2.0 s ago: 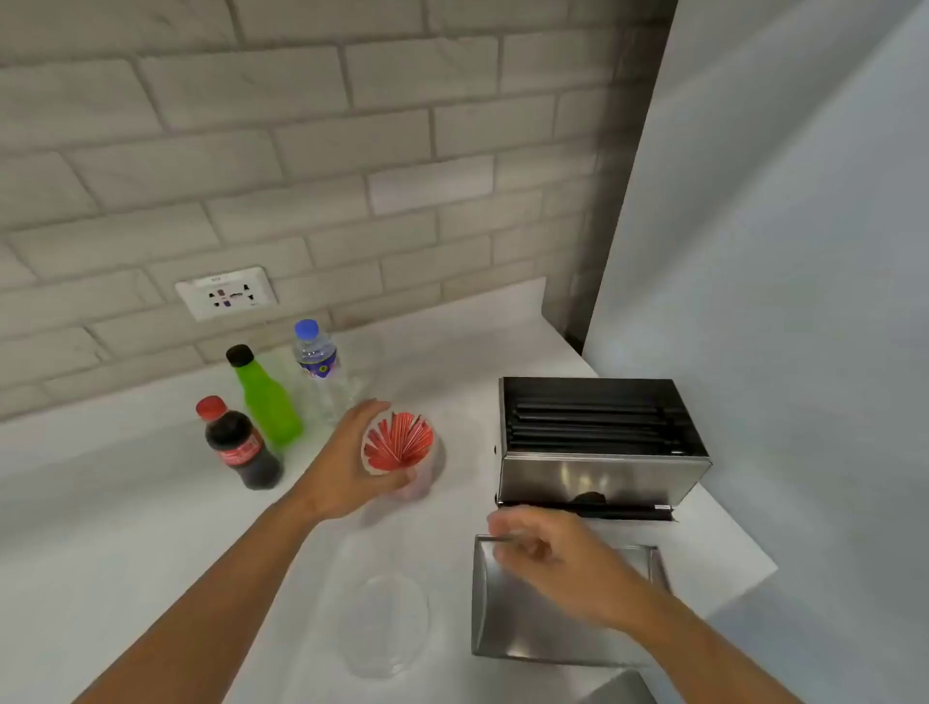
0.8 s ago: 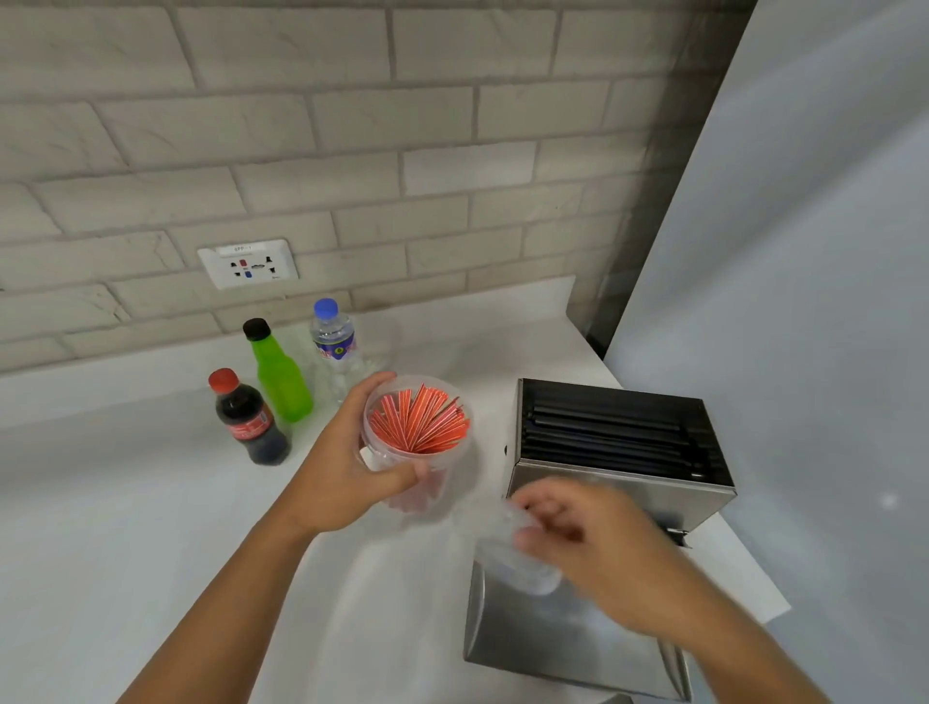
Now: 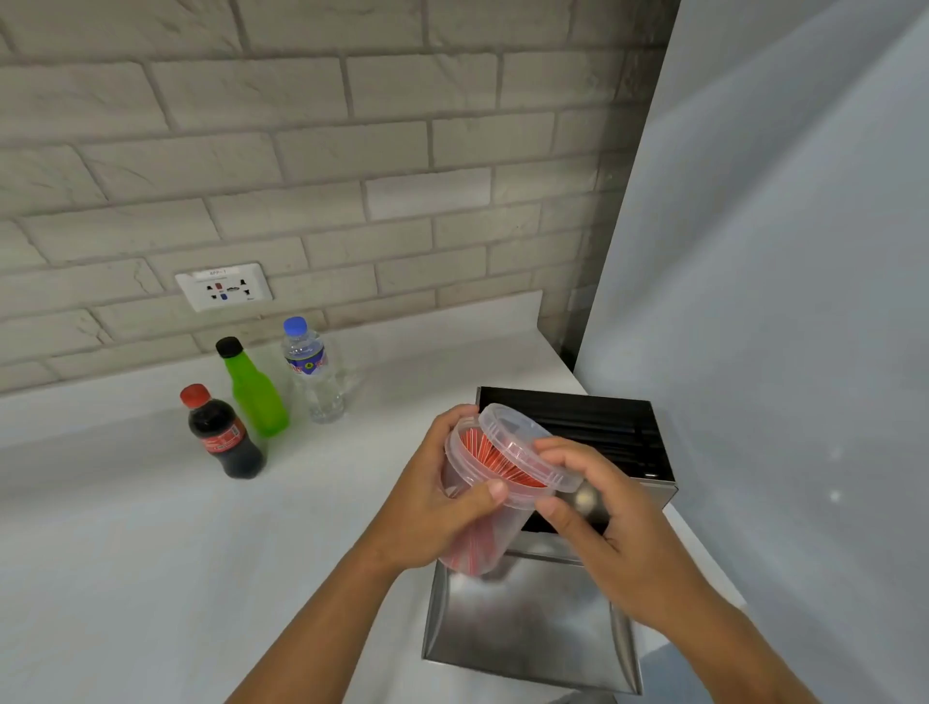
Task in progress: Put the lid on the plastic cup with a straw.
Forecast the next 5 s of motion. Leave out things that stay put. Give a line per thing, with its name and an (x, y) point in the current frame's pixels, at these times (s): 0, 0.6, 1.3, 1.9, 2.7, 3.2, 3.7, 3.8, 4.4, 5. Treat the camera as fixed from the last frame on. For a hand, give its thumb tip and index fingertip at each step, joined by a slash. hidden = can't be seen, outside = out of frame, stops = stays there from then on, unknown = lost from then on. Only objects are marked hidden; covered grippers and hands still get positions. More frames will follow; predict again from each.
clear plastic cup of red straws: (486, 498) (505, 523) (514, 515) (532, 479) (519, 505) (519, 489) (521, 462) (521, 459) (516, 446) (511, 449)
clear round plastic lid: (528, 447) (532, 465) (532, 458) (562, 435) (559, 479) (569, 474) (562, 443) (565, 438) (559, 421) (543, 422)
left hand: (513, 473)/(487, 408) (504, 463)/(488, 400) (511, 447)/(509, 416) (493, 433)/(517, 418) (491, 432)/(526, 473) (485, 433)/(515, 445) (480, 435)/(497, 436) (479, 436)/(491, 429) (467, 422)/(483, 424) (455, 429)/(470, 428)
right hand: (543, 495)/(535, 452) (543, 508)/(535, 459) (556, 493)/(540, 445) (575, 477)/(570, 430) (540, 500)/(529, 419) (536, 490)/(542, 411) (541, 447)/(544, 385) (538, 440)/(540, 381) (530, 431)/(540, 364) (520, 440)/(523, 375)

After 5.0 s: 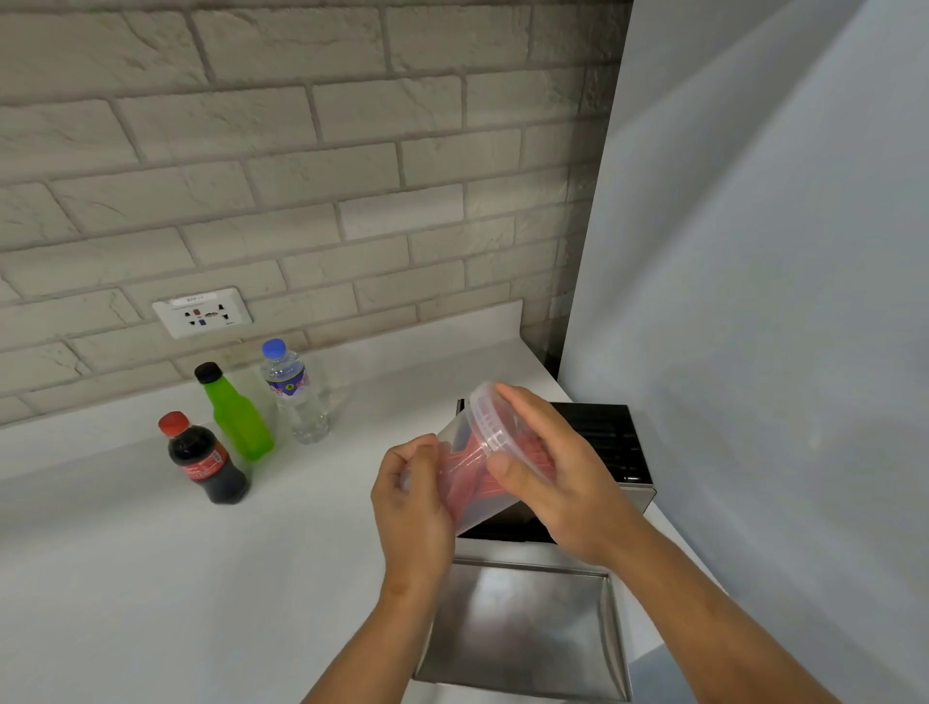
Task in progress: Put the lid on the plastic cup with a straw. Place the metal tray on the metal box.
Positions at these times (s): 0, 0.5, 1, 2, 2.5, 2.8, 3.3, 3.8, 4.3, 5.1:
clear plastic cup of red straws: (482, 462) (481, 464) (493, 453) (454, 444) (356, 458) (347, 485) (341, 503) stops
clear round plastic lid: (508, 434) (506, 433) (509, 427) (454, 427) (353, 442) (343, 469) (337, 490) stops
stainless steel tray cover: (521, 629) (521, 629) (521, 629) (521, 629) (521, 629) (521, 629) (521, 629) (521, 629) (523, 628) (541, 568)
left hand: (426, 445)/(444, 443) (426, 450)/(439, 449) (437, 432)/(457, 411) (406, 409)/(447, 402) (309, 434)/(335, 458) (310, 464)/(324, 482) (309, 484)/(302, 478) (414, 556)/(410, 545) (466, 593)/(448, 587) (435, 553)/(438, 495)
right hand: (488, 452)/(492, 388) (486, 436)/(491, 386) (537, 408)/(516, 440) (501, 407)/(477, 417) (389, 439)/(380, 433) (368, 484)/(360, 478) (363, 503)/(362, 505) (544, 544)/(546, 529) (600, 613)/(610, 627) (617, 593)/(611, 615)

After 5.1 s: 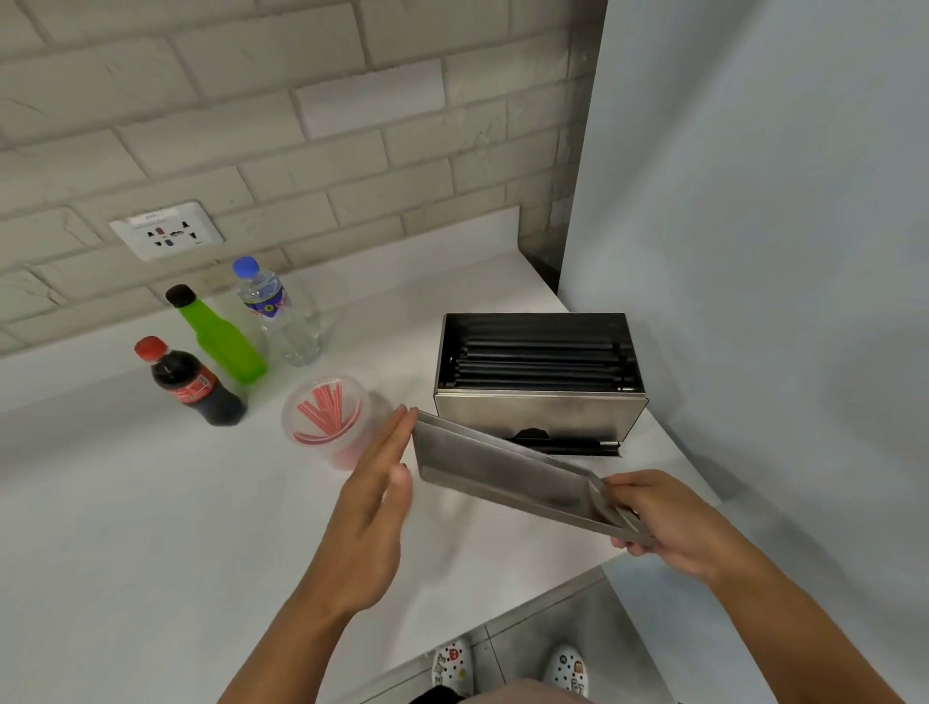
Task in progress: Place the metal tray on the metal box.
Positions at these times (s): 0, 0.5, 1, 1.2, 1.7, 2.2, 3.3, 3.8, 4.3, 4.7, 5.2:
stainless steel tray cover: (525, 476) (521, 419) (531, 360) (536, 356) (530, 341) (534, 331) (543, 343) (543, 343) (543, 348) stops
left hand: (405, 464)/(414, 409) (443, 415)/(410, 373) (438, 348)/(433, 348) (455, 351)/(438, 382) (465, 330)/(446, 377) (466, 327)/(454, 367) (496, 354)/(468, 320) (499, 401)/(454, 322) (492, 406)/(460, 333) (515, 409)/(502, 345) (556, 409)/(574, 345)
right hand: (603, 496)/(595, 517) (612, 452)/(576, 458) (626, 390)/(618, 391) (631, 355)/(631, 371) (604, 328)/(626, 365) (604, 319)/(616, 351) (602, 402)/(622, 326) (605, 412)/(624, 325) (608, 407)/(636, 329) (602, 408)/(637, 333) (604, 403)/(610, 343)

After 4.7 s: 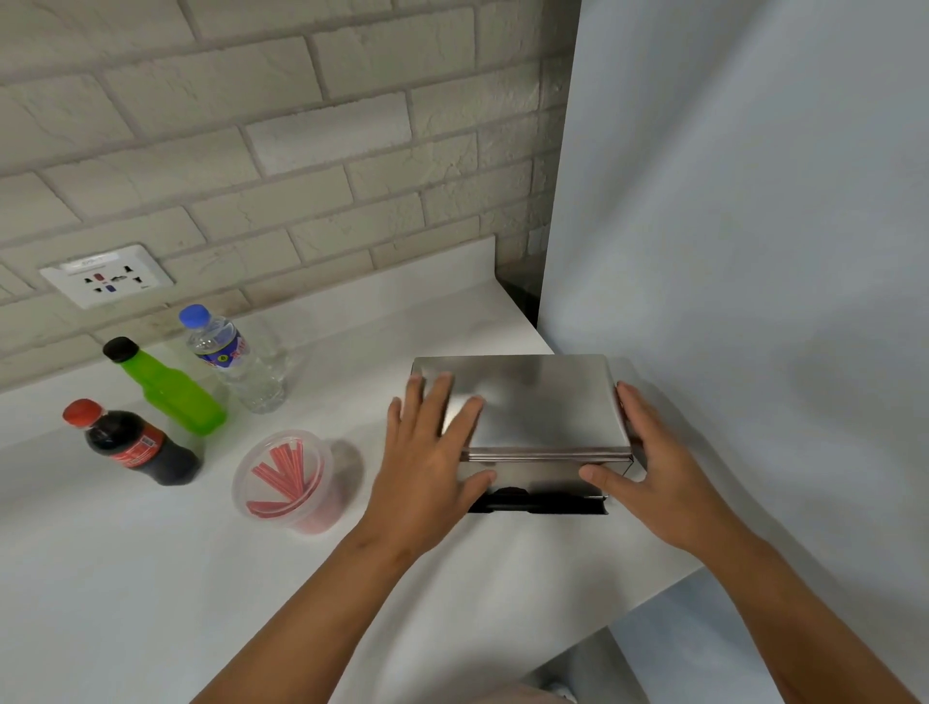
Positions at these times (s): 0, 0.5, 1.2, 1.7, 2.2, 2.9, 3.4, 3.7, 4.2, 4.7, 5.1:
stainless steel tray cover: (518, 405) (516, 409) (507, 412) (507, 409) (499, 411) (504, 410) (515, 416) (521, 431) (523, 473) (487, 421) (449, 351)
metal straw dispenser box: (520, 453) (520, 453) (520, 453) (520, 453) (520, 453) (520, 453) (514, 453) (516, 460) (514, 491) (491, 453) (461, 391)
left hand: (490, 473)/(475, 401) (534, 470)/(552, 399) (463, 424)/(449, 386) (401, 428)/(406, 403) (450, 418)/(442, 383) (545, 417)/(534, 367) (467, 440)/(422, 377) (471, 457)/(408, 400) (482, 512)/(400, 447) (437, 455)/(393, 417) (408, 385)/(385, 361)
right hand: (583, 470)/(618, 383) (585, 468)/(590, 398) (544, 448)/(550, 393) (433, 391)/(425, 369) (505, 394)/(498, 368) (566, 387)/(560, 357) (569, 446)/(603, 386) (565, 473)/(608, 379) (568, 502)/(593, 391) (531, 447)/(568, 357) (491, 380)/(530, 306)

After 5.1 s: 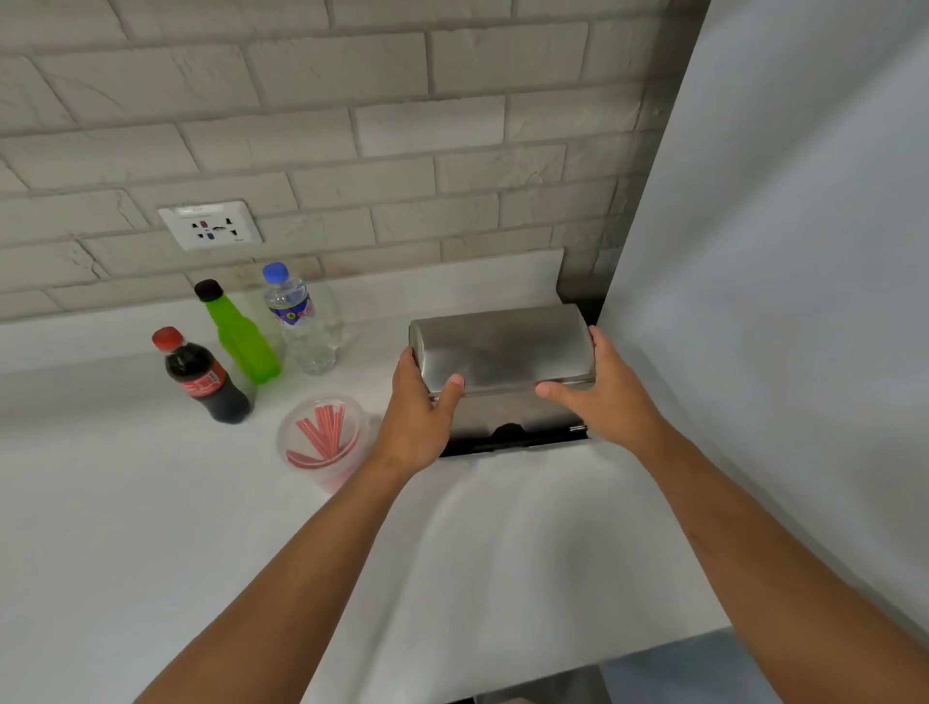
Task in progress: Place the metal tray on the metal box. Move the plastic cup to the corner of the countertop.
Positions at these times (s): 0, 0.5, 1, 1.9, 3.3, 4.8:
clear plastic cup of red straws: (325, 441) (325, 441) (325, 441) (325, 441) (325, 441) (368, 348)
clear round plastic lid: (321, 433) (321, 433) (321, 433) (321, 433) (321, 433) (377, 331)
stainless steel tray cover: (502, 347) (494, 290) (493, 264) stops
metal straw dispenser box: (504, 392) (496, 331) (497, 304) stops
left hand: (455, 374)/(437, 347) (453, 310)/(433, 296) (457, 283)/(439, 273) (460, 280)/(440, 270) (306, 449)/(309, 405) (344, 354)/(337, 324)
right hand: (536, 386)/(588, 322) (523, 320)/(563, 275) (522, 293)/(551, 257) (524, 288)/(554, 251) (387, 478)/(403, 425) (380, 356)/(397, 339)

